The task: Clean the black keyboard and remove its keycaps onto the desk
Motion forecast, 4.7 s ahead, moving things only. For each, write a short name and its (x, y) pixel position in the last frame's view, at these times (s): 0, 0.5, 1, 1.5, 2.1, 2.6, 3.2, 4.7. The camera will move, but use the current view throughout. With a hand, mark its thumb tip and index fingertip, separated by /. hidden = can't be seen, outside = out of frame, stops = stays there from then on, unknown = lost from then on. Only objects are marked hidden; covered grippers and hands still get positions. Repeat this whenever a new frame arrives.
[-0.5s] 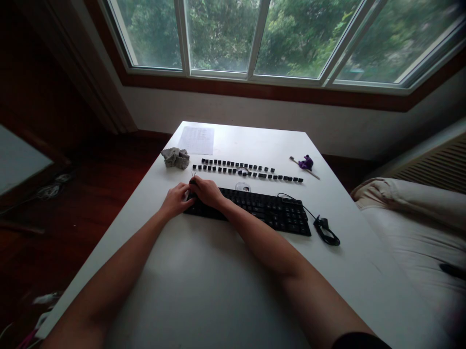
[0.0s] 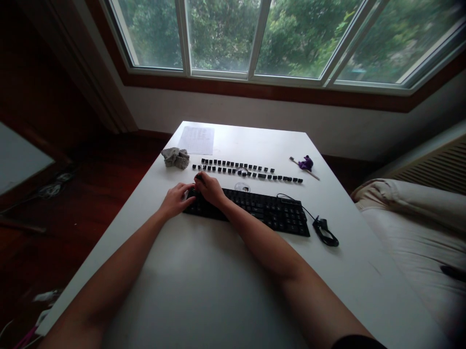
wire keycap puller with black handle: (197, 178) (201, 181) (218, 229) (214, 228) (215, 229) (216, 228) (218, 227) (218, 224)
wide black keycap: hidden (177, 199) (181, 190) (183, 189) (185, 193) (186, 194) (190, 174) (192, 172)
left hand: (194, 198)/(196, 187) (176, 203)/(181, 197) (179, 191)/(186, 187) (182, 189)/(188, 185) (190, 194)/(193, 191) (186, 196)/(192, 192) (190, 173)/(189, 171) (188, 174)/(191, 169)
right hand: (196, 180)/(195, 181) (197, 184)/(197, 186) (217, 234)/(215, 235) (214, 234)/(213, 235) (214, 234)/(212, 235) (214, 234)/(213, 234) (216, 232)/(215, 233) (221, 222)/(214, 228)

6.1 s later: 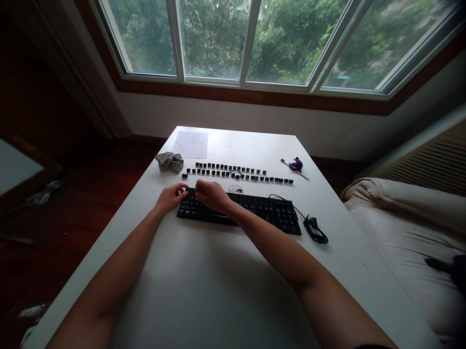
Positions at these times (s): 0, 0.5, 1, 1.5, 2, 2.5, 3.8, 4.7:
wire keycap puller with black handle: (197, 188) (209, 187) (209, 187) (212, 187) (214, 193) (213, 194) (216, 186) (194, 184)
small black keycap: hidden hidden hidden (195, 185) (191, 175) stops
left hand: (187, 193)/(189, 189) (188, 191)/(191, 187) (202, 195)/(205, 196) (195, 189)/(198, 184) (191, 177)/(195, 172) (194, 178)/(197, 175) (190, 184)/(195, 182) (189, 188)/(192, 187)
right hand: (197, 195)/(195, 193) (210, 187)/(212, 187) (210, 189)/(212, 189) (214, 187)/(216, 187) (213, 192)/(215, 192) (212, 193)/(214, 194) (218, 185)/(218, 185) (198, 192)/(194, 189)

